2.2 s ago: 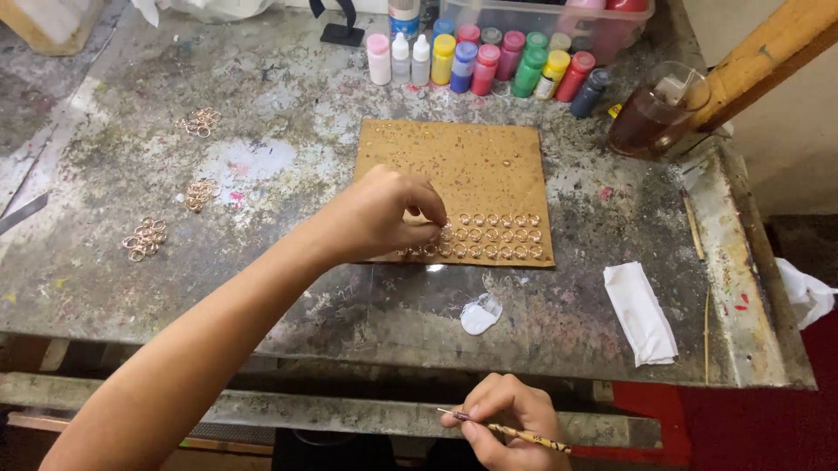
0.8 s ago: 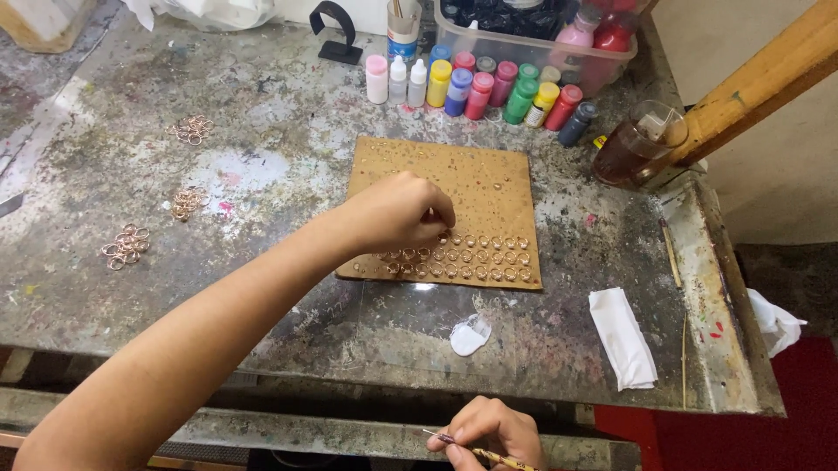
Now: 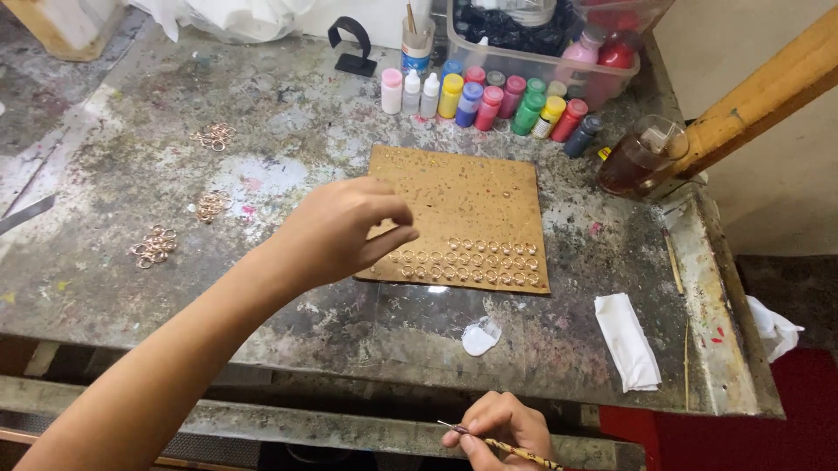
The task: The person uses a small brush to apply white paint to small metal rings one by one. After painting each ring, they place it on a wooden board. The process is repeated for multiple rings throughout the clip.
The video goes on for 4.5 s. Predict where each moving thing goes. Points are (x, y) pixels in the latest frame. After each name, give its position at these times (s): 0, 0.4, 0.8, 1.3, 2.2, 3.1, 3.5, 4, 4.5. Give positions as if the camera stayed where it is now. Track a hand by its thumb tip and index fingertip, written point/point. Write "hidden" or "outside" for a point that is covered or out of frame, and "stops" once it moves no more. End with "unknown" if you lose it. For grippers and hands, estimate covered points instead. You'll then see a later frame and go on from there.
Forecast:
thin wooden paintbrush: (503, 446) (485, 443) (481, 434) (482, 436) (530, 373) (535, 375) (497, 432) (472, 432) (468, 433)
small rose-gold ring: hidden (239, 316) (267, 318) (304, 320) (374, 378) (402, 389) (399, 391) (402, 393) (399, 399)
small rose-gold ring: hidden (236, 317) (274, 316) (321, 314) stops
left hand: (416, 234)/(400, 233) (242, 334)/(241, 293) (311, 320)/(316, 301) (309, 327)/(309, 311) (380, 384)/(374, 387) (406, 401)/(402, 396) (402, 405)/(401, 398) stops
right hand: (459, 429)/(472, 434) (450, 426)/(458, 431) (450, 419)/(460, 426) (451, 420)/(462, 424) (506, 358)/(505, 358) (509, 360)/(512, 359) (492, 430)/(490, 417) (439, 418)/(448, 418) (437, 419)/(445, 419)

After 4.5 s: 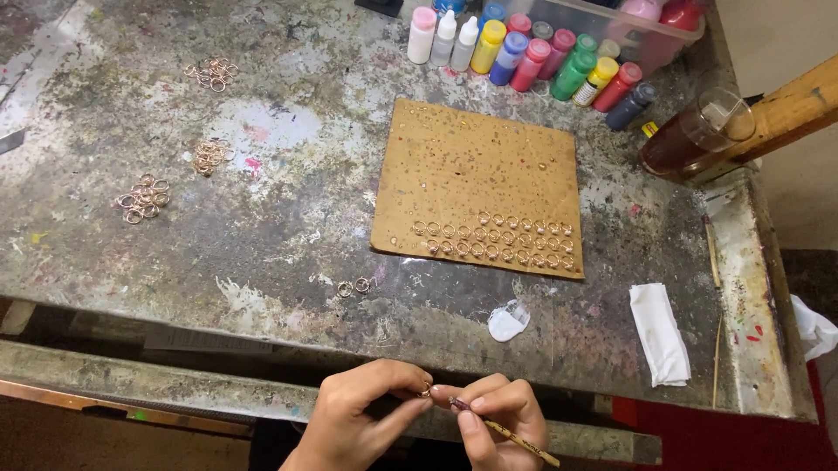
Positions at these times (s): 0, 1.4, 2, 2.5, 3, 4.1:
left hand: (431, 401)/(426, 390) (424, 384)/(425, 387) stops

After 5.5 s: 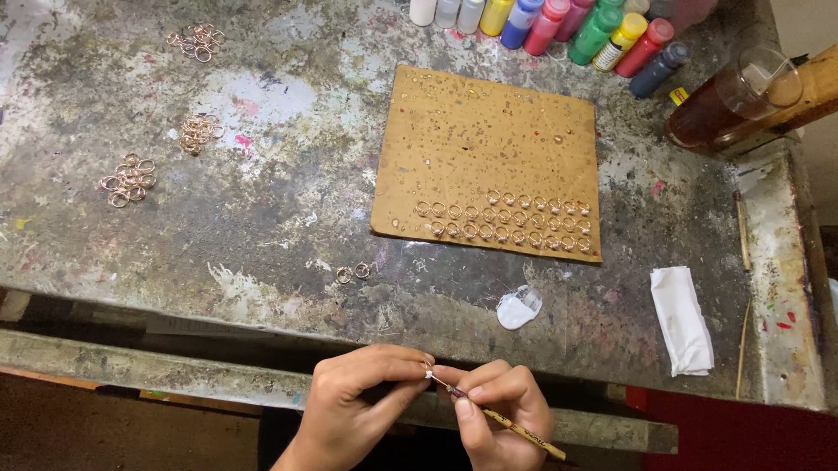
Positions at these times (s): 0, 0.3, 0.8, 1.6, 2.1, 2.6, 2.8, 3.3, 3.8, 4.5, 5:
thin wooden paintbrush: (500, 419) (500, 418) (499, 417) (498, 417) (498, 417) (499, 419) (499, 419) (498, 419) (498, 420) (588, 399) (587, 353)
right hand: (463, 400)/(474, 403) (464, 399)/(474, 403) (462, 397)/(474, 400) (461, 398)/(472, 401) (463, 398)/(472, 400) (463, 402)/(473, 403) (464, 401)/(474, 403) (462, 402)/(472, 402) (462, 401)/(473, 404) (549, 375)/(549, 373) (548, 332)/(543, 335)

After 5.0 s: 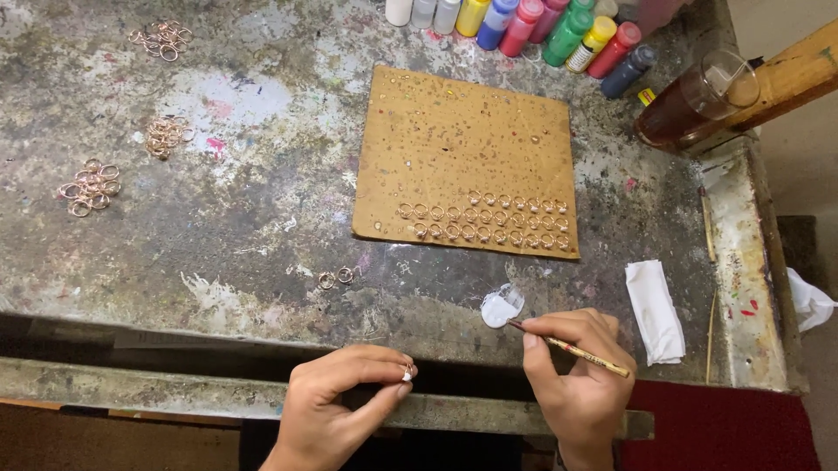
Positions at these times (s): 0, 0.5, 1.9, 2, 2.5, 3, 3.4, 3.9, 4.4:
thin wooden paintbrush: (570, 348) (574, 350) (470, 414) (470, 414) (470, 416) (466, 418) (471, 412) (470, 410) (483, 413)
small rose-gold ring: (409, 374) (408, 376) (390, 382) stops
left hand: (408, 382)/(406, 381) (411, 384)/(407, 384) (398, 391)/(393, 390) stops
right hand: (531, 328)/(527, 332) (533, 331)/(531, 332) (437, 404)/(449, 402) (436, 404)/(450, 400) (437, 406)/(449, 404) (429, 404)/(444, 404) (440, 404)/(451, 399) (437, 401)/(449, 397) (452, 401)/(463, 396)

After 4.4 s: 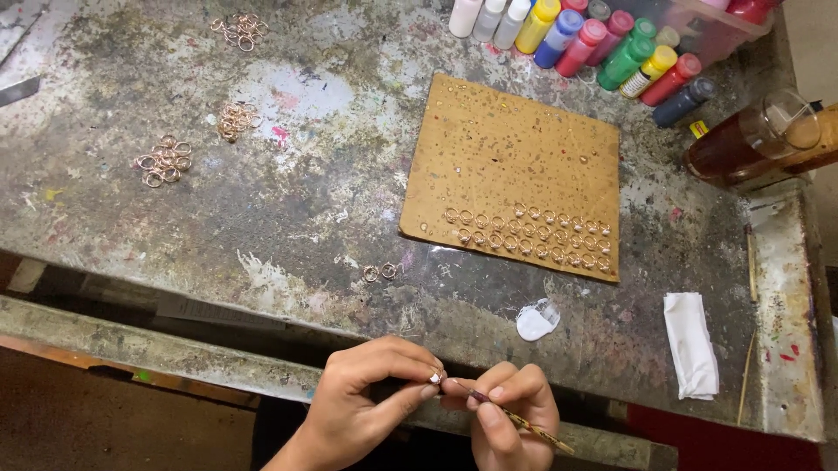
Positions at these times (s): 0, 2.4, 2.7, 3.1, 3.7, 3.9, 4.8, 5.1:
thin wooden paintbrush: (516, 420) (563, 443) (559, 442) (561, 442) (626, 425) (625, 389) (601, 373) (642, 386)
small rose-gold ring: (436, 377) (508, 205) stops
small rose-gold ring: (371, 273) (371, 273) (371, 273) (390, 308) (416, 354) (431, 375) (442, 370) (444, 369)
left hand: (434, 385)/(433, 383) (479, 452)/(479, 463) (392, 305)/(370, 278) (397, 293)/(404, 283) (422, 359)/(422, 355) (443, 384)/(437, 385) (447, 382)/(443, 379) (444, 380)/(442, 378)
right hand: (485, 405)/(496, 401) (525, 434)/(532, 429) (515, 427)/(527, 428) (516, 429)/(529, 427) (586, 399)/(579, 393) (600, 371)/(598, 369) (577, 353)/(579, 355) (621, 370)/(627, 364)

